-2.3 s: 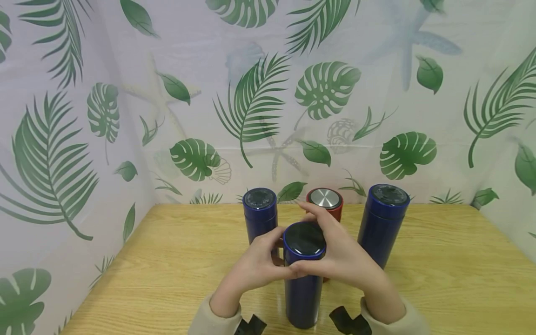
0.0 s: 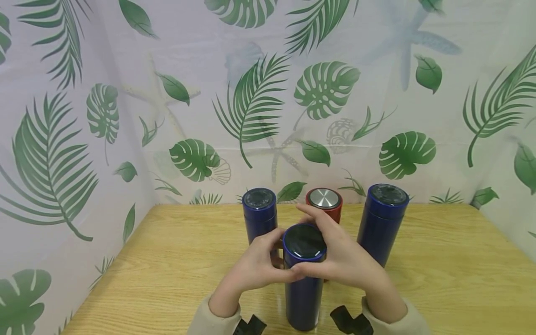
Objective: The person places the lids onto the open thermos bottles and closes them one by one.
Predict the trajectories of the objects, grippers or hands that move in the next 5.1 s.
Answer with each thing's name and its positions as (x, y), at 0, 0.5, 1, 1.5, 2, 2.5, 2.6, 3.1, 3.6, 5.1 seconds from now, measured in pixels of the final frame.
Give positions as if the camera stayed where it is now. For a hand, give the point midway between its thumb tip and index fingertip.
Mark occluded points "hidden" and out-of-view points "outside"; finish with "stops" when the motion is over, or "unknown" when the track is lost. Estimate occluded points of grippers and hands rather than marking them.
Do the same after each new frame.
blue thermos lid with black top: (305, 244) (305, 244) (304, 246) (305, 247) (304, 246) (304, 247) (305, 247) (304, 247) (304, 246) (258, 238)
blue thermos bottle: (303, 292) (303, 292) (302, 294) (303, 295) (303, 295) (304, 296) (304, 295) (302, 295) (303, 295) (264, 282)
left hand: (308, 247) (308, 246) (307, 249) (308, 250) (308, 250) (308, 250) (308, 249) (310, 249) (310, 250) (272, 238)

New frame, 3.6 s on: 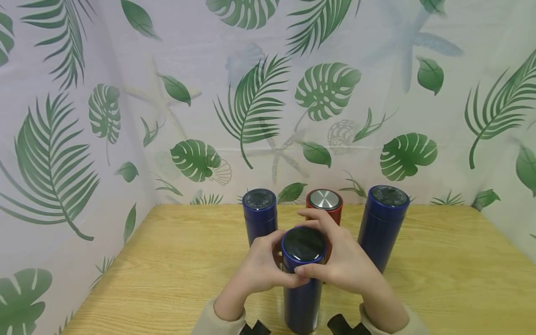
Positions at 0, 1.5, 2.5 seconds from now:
blue thermos lid with black top: (304, 248) (258, 238) hidden
blue thermos bottle: (302, 296) (264, 283) hidden
left hand: (310, 252) (272, 238) unknown

